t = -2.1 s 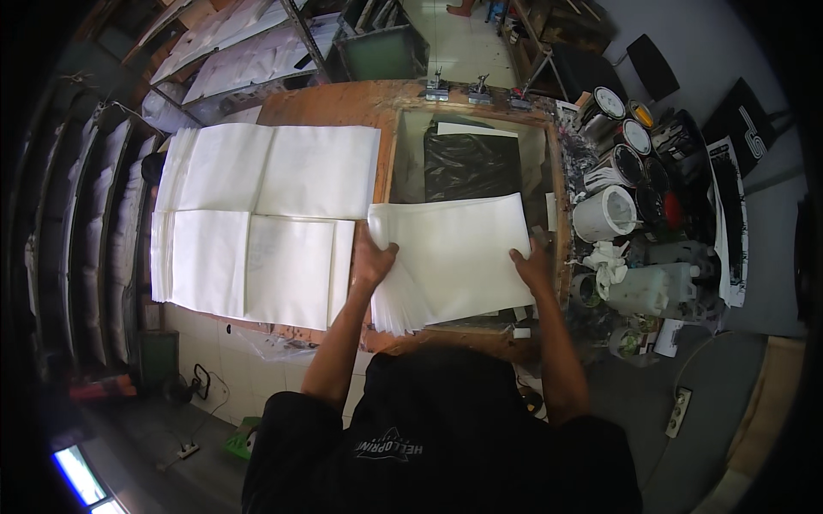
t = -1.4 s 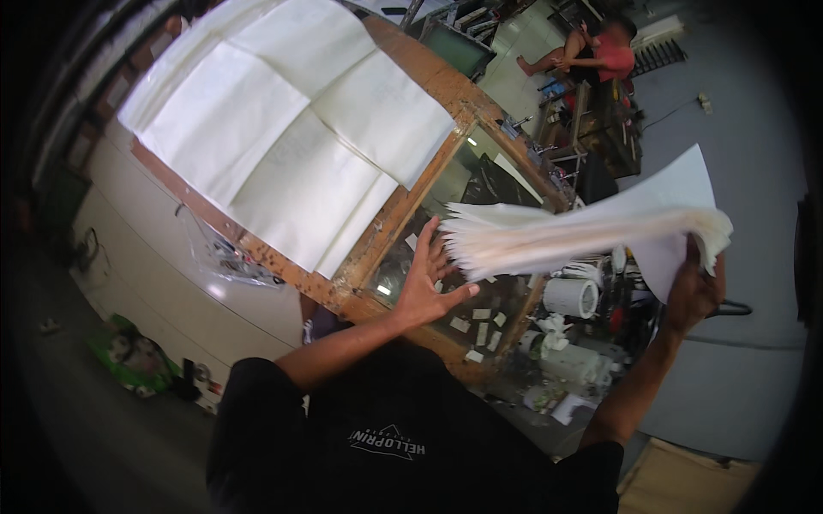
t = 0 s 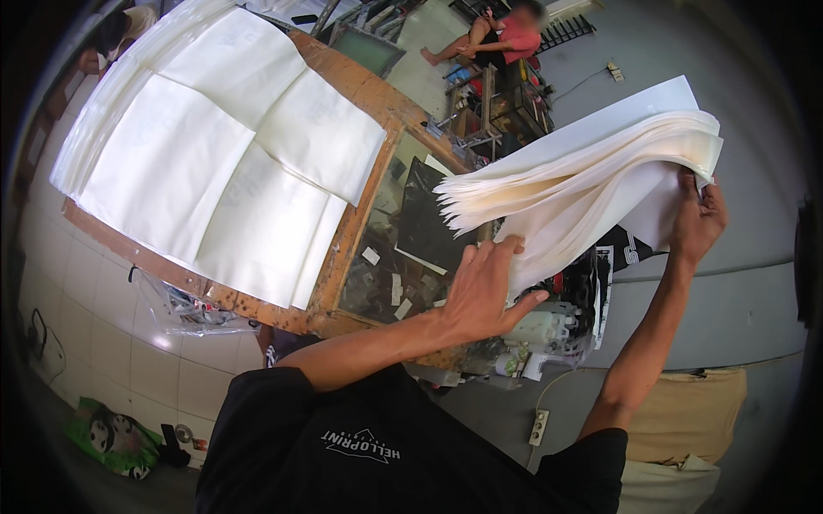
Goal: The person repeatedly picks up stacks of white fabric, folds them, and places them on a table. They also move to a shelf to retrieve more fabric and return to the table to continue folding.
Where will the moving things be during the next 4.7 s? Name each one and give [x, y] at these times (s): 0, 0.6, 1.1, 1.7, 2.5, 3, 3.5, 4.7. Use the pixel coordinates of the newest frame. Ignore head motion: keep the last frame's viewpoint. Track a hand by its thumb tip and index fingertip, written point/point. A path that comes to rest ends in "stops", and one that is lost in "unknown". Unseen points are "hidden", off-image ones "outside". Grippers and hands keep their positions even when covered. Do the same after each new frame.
stack of white fabric sheets: [585, 180] [576, 184] [526, 229] [447, 259] [448, 245] [434, 258] [390, 268] [429, 265]
left hand: [541, 301]/[520, 243] [467, 213]/[459, 214] [391, 207]/[436, 213] [376, 239]/[370, 224] [399, 268]/[365, 210] [398, 254]/[381, 204] [354, 229]/[327, 204] [391, 227]/[369, 183]
right hand: [688, 171]/[694, 160] [689, 195]/[691, 173] [621, 211]/[616, 201] [518, 268]/[516, 261] [477, 287]/[484, 275] [454, 287]/[464, 282] [440, 268]/[447, 264] [465, 276]/[472, 268]

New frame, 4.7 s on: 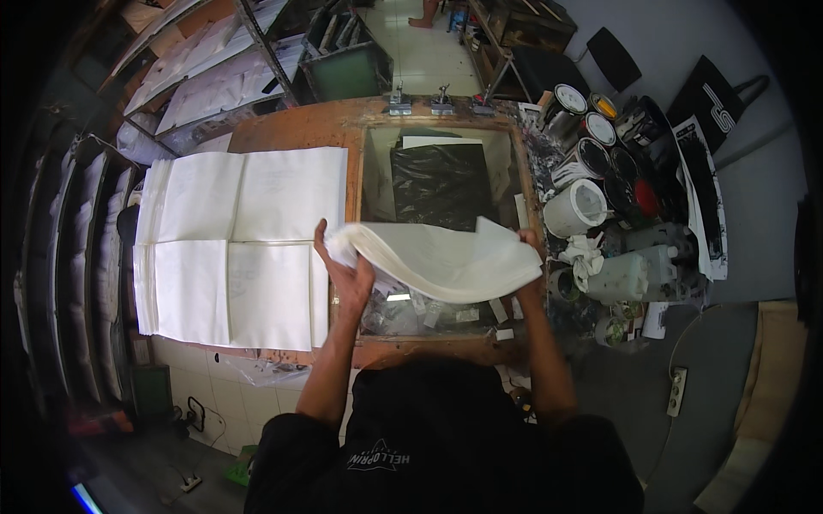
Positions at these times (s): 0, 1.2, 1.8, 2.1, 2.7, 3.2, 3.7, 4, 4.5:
stack of white fabric sheets: [437, 261] [432, 198] [431, 257] [426, 262] [437, 225] [430, 237] [424, 262] [421, 266] [418, 266]
left hand: [363, 248]/[322, 221] [368, 228]/[315, 206] [366, 237]/[367, 230] [375, 241]/[366, 224] [384, 234]/[334, 204] [358, 224]/[319, 206] [389, 224]/[353, 198] [480, 290]/[476, 261] [407, 328]/[412, 294]
right hand: [507, 247]/[514, 234] [499, 224]/[503, 225] [492, 256]/[497, 247] [483, 248]/[495, 239] [499, 229]/[510, 222] [496, 248]/[506, 245] [477, 268]/[484, 266] [475, 270]/[478, 266] [472, 271]/[475, 268]

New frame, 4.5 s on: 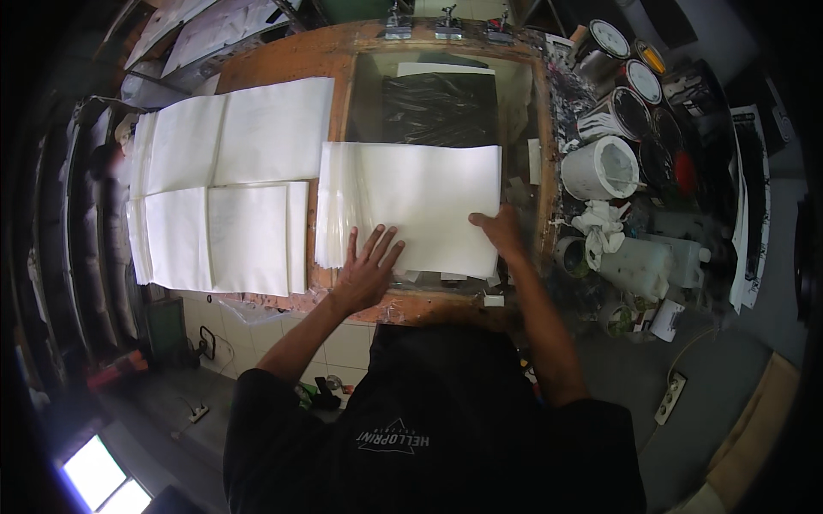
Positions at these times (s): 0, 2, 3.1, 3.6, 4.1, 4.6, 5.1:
stack of white fabric sheets: [409, 208] [412, 204] [424, 191] [426, 185] [426, 186] [433, 180] [337, 321]
left hand: [392, 276]/[397, 241] [392, 165]/[371, 142] [380, 180]/[339, 166] [389, 178]/[345, 158] [382, 183]/[348, 161] [386, 192]/[328, 181] [300, 350]/[276, 334]
right hand: [471, 219]/[477, 214] [473, 213]/[484, 215] [483, 202]/[495, 196] [483, 197]/[496, 187] [478, 196]/[487, 186] [506, 202]/[517, 189] [407, 307]/[415, 270]

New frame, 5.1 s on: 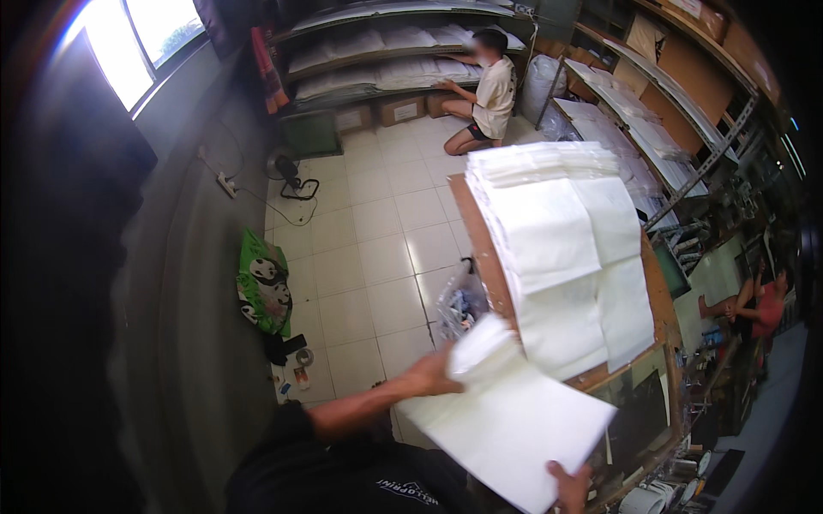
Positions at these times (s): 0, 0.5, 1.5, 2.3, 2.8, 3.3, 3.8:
stack of white fabric sheets: [508, 418] [376, 366] [428, 149] [465, 79] [459, 88] hidden hidden
left hand: [460, 390]/[450, 350] [335, 382]/[321, 360] [402, 146]/[393, 138] [447, 76]/[432, 70] [427, 80]/[422, 77] [428, 84]/[426, 79] [446, 84]/[446, 78]
right hand: [548, 464]/[567, 454] [405, 373]/[417, 373] [456, 157]/[462, 164] [485, 80]/[491, 85] [475, 72]/[479, 76] [468, 74]/[471, 74] [452, 77]/[452, 75]

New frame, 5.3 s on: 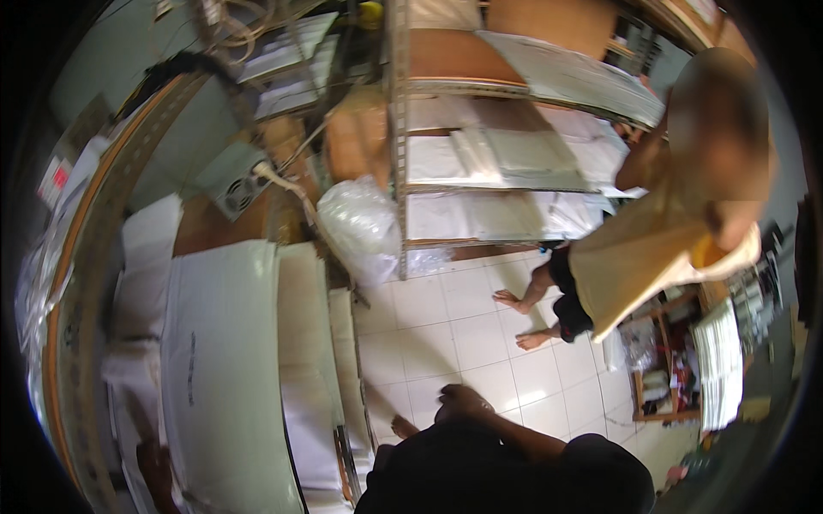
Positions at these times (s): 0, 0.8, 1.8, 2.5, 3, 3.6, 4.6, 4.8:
stack of white fabric sheets: [135, 392] [140, 404] [161, 422] [156, 425] [132, 402] [168, 424] [648, 406] [682, 461]
left hand: [167, 450]/[153, 438] [160, 449]/[151, 429] [163, 431]/[159, 409] [151, 449]/[133, 427] [138, 455]/[129, 444] [147, 487]/[120, 482] [643, 448]/[656, 421] [663, 467]/[664, 452]
right hand: [441, 399]/[440, 390] [238, 457]/[221, 438] [245, 435]/[230, 417] [239, 445]/[226, 428] [150, 437]/[136, 432] [169, 474]/[160, 464] [633, 448]/[634, 436] [676, 476]/[673, 471]

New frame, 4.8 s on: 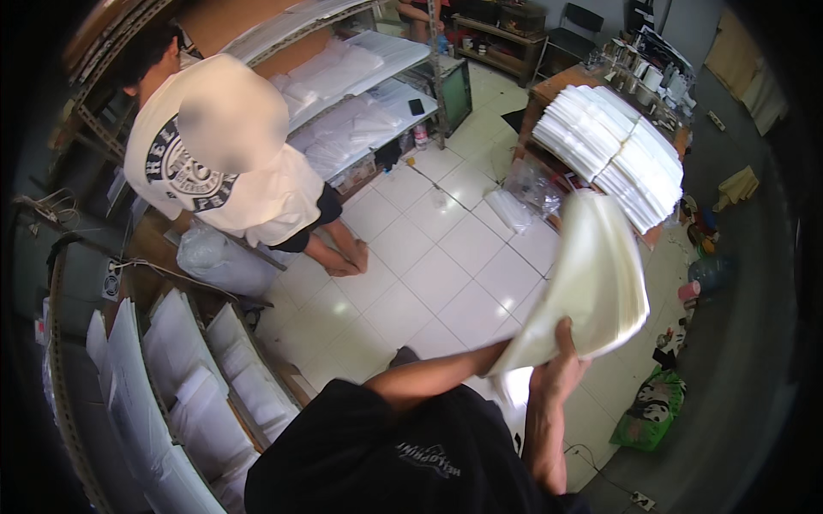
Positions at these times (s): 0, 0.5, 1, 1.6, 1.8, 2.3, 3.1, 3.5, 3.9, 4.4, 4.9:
stack of white fabric sheets: [585, 296] [711, 354] [751, 315] [762, 213] [753, 176] [680, 119] [654, 117] [657, 113] [655, 114] [673, 74] [663, 58]
left hand: [555, 316]/[558, 294] [724, 293]/[722, 267] [743, 271]/[737, 265] [734, 223]/[742, 237] [724, 180]/[733, 190] [668, 126]/[662, 130] [660, 133]/[651, 130] [660, 121]/[647, 114] [661, 134]/[651, 130] [666, 138]/[653, 143] [681, 86]/[671, 83]
right hand: [569, 325]/[574, 316] [718, 369]/[718, 373] [758, 318]/[758, 326] [770, 215]/[770, 218] [765, 182]/[763, 181] [696, 120]/[691, 118] [660, 110]/[654, 110] [657, 106]/[652, 99] [661, 104]/[658, 100] [669, 49]/[667, 42] [668, 26]/[662, 20]

